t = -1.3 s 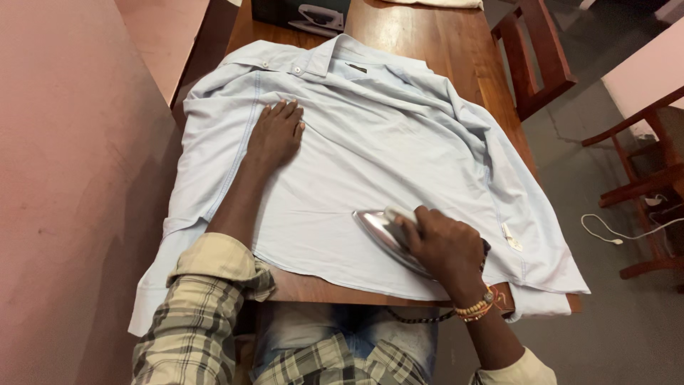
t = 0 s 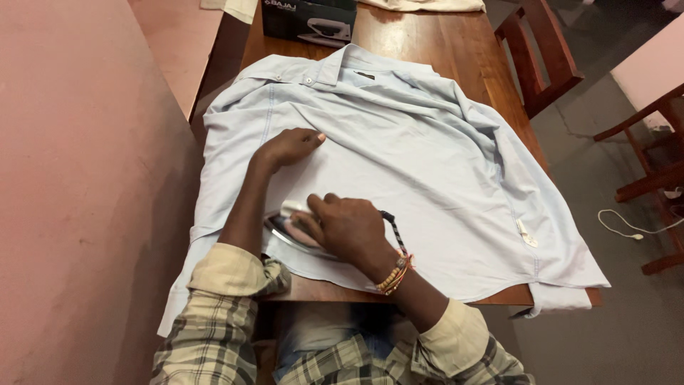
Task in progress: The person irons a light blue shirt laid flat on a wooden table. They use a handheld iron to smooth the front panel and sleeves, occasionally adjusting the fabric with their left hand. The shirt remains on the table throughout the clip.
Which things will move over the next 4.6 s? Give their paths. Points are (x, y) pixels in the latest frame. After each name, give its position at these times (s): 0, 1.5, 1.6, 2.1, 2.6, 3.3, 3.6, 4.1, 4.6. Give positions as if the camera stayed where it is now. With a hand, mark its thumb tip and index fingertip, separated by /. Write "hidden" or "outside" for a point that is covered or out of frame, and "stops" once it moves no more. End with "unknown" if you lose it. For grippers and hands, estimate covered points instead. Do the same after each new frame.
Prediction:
white and chrome corded iron: (312, 233) (321, 250) (321, 250) (321, 250) (316, 254) (316, 209) (306, 220) (305, 244) (330, 181)
left hand: (324, 137)/(319, 139) (298, 120)/(297, 113) (299, 126)/(298, 117) (299, 127)/(298, 117) (306, 120)/(306, 113) (300, 114)/(305, 110) stops
right hand: (295, 219)/(319, 215) (452, 139)/(468, 125) (452, 135)/(469, 121) (462, 127)/(472, 120) (314, 257)/(307, 235) (299, 181)/(304, 191) (296, 198)/(287, 178) (295, 227)/(275, 208) (327, 154)/(320, 140)

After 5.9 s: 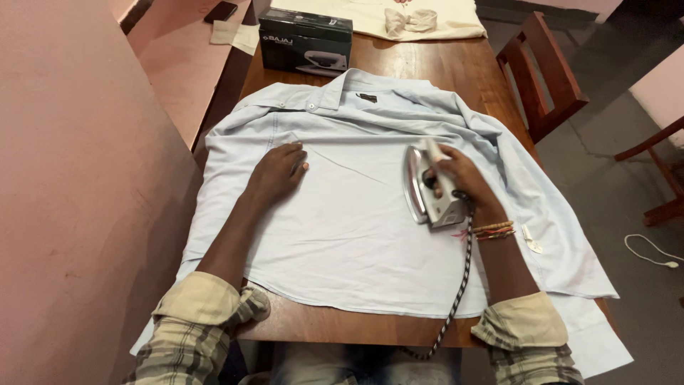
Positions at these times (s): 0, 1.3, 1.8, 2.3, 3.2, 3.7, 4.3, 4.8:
white and chrome corded iron: (433, 186) (404, 190) (440, 178) (337, 256) (438, 178) (347, 229) (337, 197) (384, 181)
left hand: (306, 165)/(304, 154) (307, 165)/(304, 156) (306, 165)/(303, 155) (302, 148)/(301, 143) (308, 162)/(305, 148) (294, 142)/(293, 140) (297, 142)/(298, 141) (305, 150)/(301, 143)
right hand: (437, 161)/(431, 146) (410, 176)/(405, 149) (450, 162)/(446, 139) (354, 254)/(319, 214) (446, 165)/(452, 137) (357, 220)/(334, 189) (339, 186)/(328, 158) (389, 170)/(383, 144)

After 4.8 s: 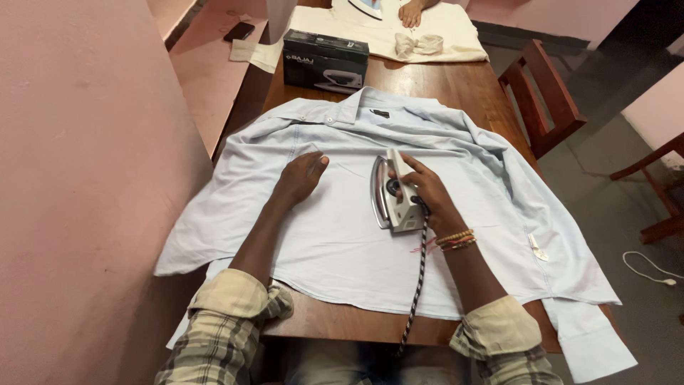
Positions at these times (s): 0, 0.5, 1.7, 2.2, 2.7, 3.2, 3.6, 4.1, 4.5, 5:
white and chrome corded iron: (397, 192) (449, 183) (330, 263) (344, 222) (424, 185) (447, 186) (352, 237) (343, 216) (413, 189) (390, 198)
left hand: (326, 160)/(320, 155) (325, 163)/(318, 156) (304, 145)/(314, 150) (303, 144)/(313, 148) (310, 146)/(315, 149) (310, 146)/(315, 151) (302, 142)/(308, 142) stops
right hand: (405, 180)/(399, 156) (460, 167)/(455, 148) (342, 252)/(309, 223) (352, 212)/(338, 184) (433, 166)/(440, 149) (459, 170)/(460, 150) (364, 221)/(338, 197) (345, 210)/(344, 179) (423, 171)/(441, 156) (399, 186)/(389, 159)

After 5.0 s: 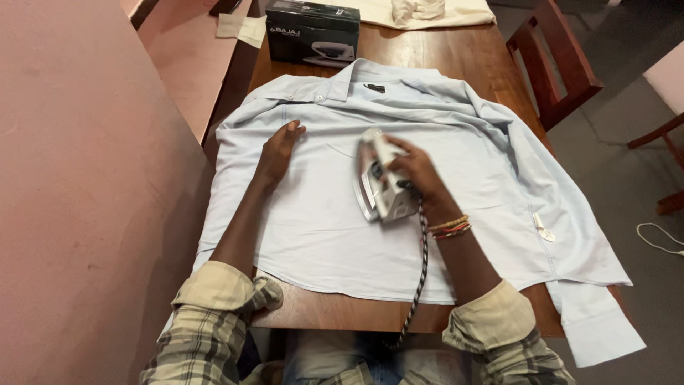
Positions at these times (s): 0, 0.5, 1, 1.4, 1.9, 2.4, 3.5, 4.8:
white and chrome corded iron: (384, 179) (309, 241) (371, 175) (396, 171) (312, 255) (340, 187) (385, 191) (336, 233)
left hand: (291, 124)/(297, 123) (283, 120)/(295, 120) (291, 122)/(298, 121) (291, 121)/(297, 120) (276, 117)/(293, 119) (306, 133)/(302, 125) (305, 135)/(302, 127) (301, 129)/(306, 131)
right hand: (392, 165)/(382, 136) (316, 232)/(296, 198) (379, 155)/(392, 138) (400, 153)/(412, 137) (332, 249)/(297, 218) (349, 184)/(344, 155) (393, 175)/(377, 151) (359, 230)/(346, 204)

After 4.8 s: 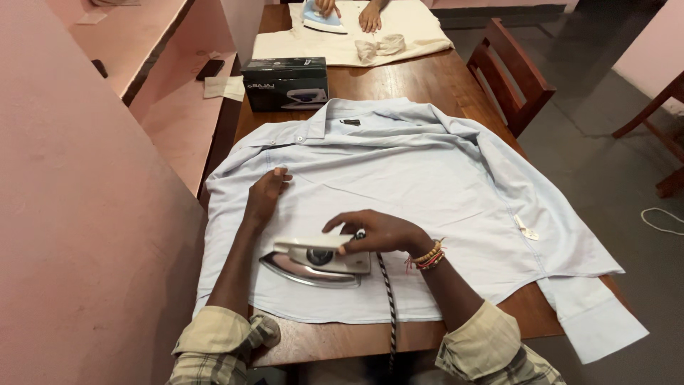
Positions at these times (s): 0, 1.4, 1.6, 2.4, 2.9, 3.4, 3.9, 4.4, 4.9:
white and chrome corded iron: (318, 261) (423, 167) (415, 170) (304, 224) (345, 192) (402, 180) (455, 173) (337, 235) (292, 263)
left hand: (277, 169)/(286, 170) (289, 176)/(286, 170) (286, 174)/(285, 169) (260, 166)/(274, 164) (296, 186)/(289, 178) (298, 188)/(290, 178) (297, 188)/(289, 178) (282, 176)/(284, 175) (279, 174)/(285, 175)
right hand: (339, 255)/(325, 232) (419, 162)/(446, 151) (415, 169)/(428, 152) (312, 224)/(307, 199) (353, 192)/(349, 165) (417, 184)/(413, 153) (466, 174)/(473, 158) (361, 226)/(345, 208) (314, 240)/(290, 228)

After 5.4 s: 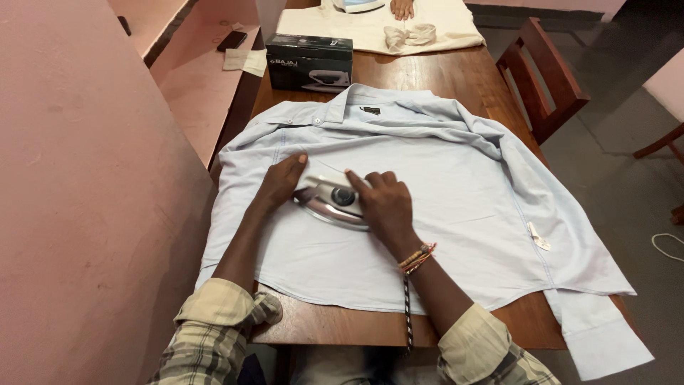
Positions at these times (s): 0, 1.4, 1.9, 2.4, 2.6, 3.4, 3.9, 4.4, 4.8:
white and chrome corded iron: (340, 202) (340, 230) (309, 251) (313, 234) (331, 211) (353, 198) (375, 188) (410, 175) (468, 168)
left hand: (303, 157)/(305, 160) (307, 162)/(304, 155) (308, 160)/(305, 155) (308, 160)/(306, 154) (308, 161)/(306, 156) (302, 154)/(306, 154) (316, 176)/(311, 159) stops
right hand: (362, 193)/(348, 172) (365, 217)/(357, 202) (321, 240)/(311, 221) (322, 226)/(321, 203) (337, 205)/(344, 185) (372, 197)/(371, 179) (383, 186)/(384, 161) (420, 175)/(426, 151) (472, 167)/(489, 152)

